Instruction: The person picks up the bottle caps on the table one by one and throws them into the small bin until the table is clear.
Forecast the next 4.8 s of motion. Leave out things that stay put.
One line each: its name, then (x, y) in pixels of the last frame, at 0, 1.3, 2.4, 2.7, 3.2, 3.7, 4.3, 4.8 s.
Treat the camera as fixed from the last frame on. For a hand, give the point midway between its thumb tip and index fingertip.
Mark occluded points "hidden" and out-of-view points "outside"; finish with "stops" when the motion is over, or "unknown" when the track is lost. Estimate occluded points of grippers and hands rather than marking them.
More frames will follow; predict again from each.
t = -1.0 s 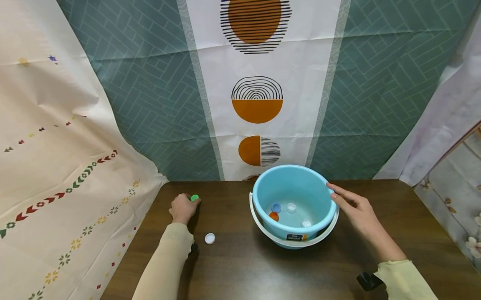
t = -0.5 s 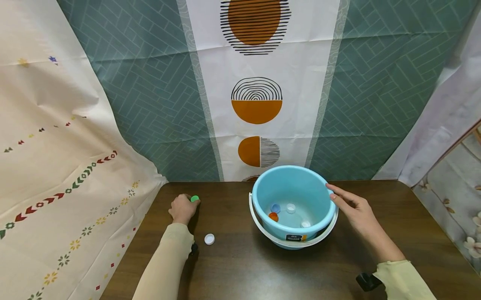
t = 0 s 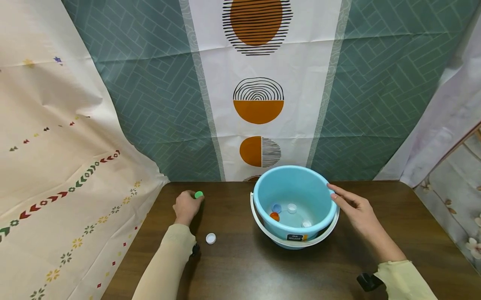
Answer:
light green bottle cap: (199, 195) (227, 169) (243, 167) (249, 168) (262, 170) (275, 174) (288, 179) (290, 183)
left hand: (196, 196) (226, 170) (243, 168) (249, 169) (262, 173) (276, 175) (288, 180) (291, 182)

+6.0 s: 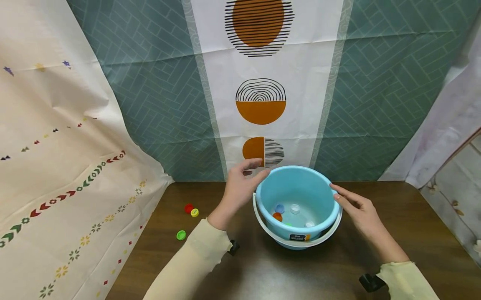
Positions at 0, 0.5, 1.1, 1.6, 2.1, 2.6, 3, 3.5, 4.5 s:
red bottle cap: (189, 208) (189, 208) (189, 208) (189, 208) (189, 207) (188, 208) (188, 204) (196, 195) (209, 183)
left hand: (263, 166) (218, 171) (182, 198) (183, 208) (186, 207) (187, 211) (188, 206) (198, 195) (212, 183)

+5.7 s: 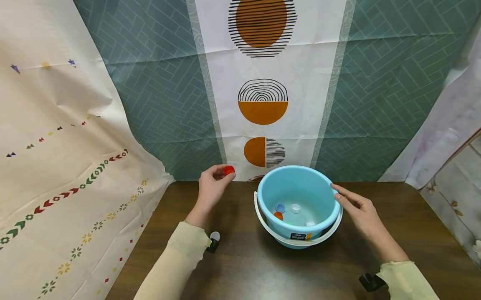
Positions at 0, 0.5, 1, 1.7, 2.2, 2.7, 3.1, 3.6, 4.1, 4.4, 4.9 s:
red bottle cap: (228, 170) (236, 171) (246, 172) (258, 173) (267, 172) (278, 177) (288, 183) (294, 186) (294, 223) hidden hidden
left hand: (229, 170) (237, 171) (247, 173) (261, 173) (270, 173) (280, 178) (290, 184) (296, 188) (298, 186) (297, 185) (287, 179)

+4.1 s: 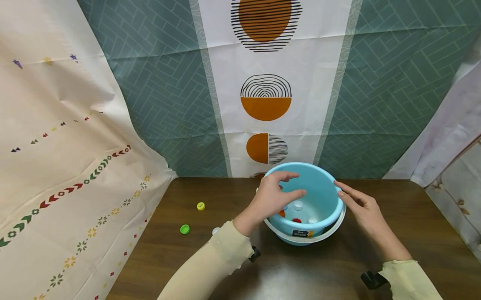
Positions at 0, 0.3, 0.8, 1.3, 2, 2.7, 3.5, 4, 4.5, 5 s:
left hand: (301, 184) (299, 183) (289, 177) (261, 166) (227, 165) (205, 185) (199, 206) stops

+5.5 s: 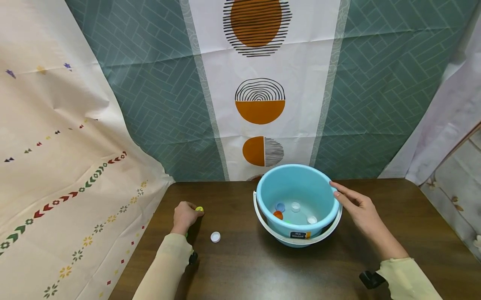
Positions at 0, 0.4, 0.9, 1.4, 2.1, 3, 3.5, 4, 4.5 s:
yellow bottle cap: (199, 209) (203, 202) (210, 190) (217, 180) (226, 175) (241, 172) (251, 171) (262, 172) (273, 174)
left hand: (197, 212) (201, 204) (209, 191) (216, 182) (226, 177) (241, 173) (251, 172) (263, 173) (273, 176)

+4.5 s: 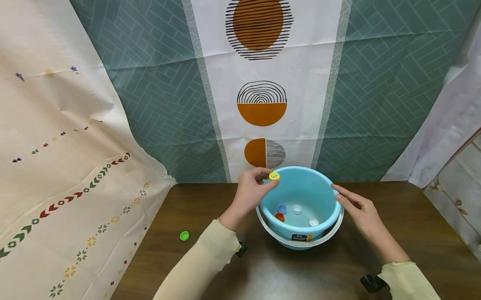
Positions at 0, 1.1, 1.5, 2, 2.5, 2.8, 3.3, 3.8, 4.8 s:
yellow bottle cap: (274, 176) (287, 181) (287, 182) (290, 185) (289, 215) stops
left hand: (274, 177) (287, 182) (288, 183) (290, 184) (287, 182) (282, 179) (255, 177) (225, 184) (217, 220)

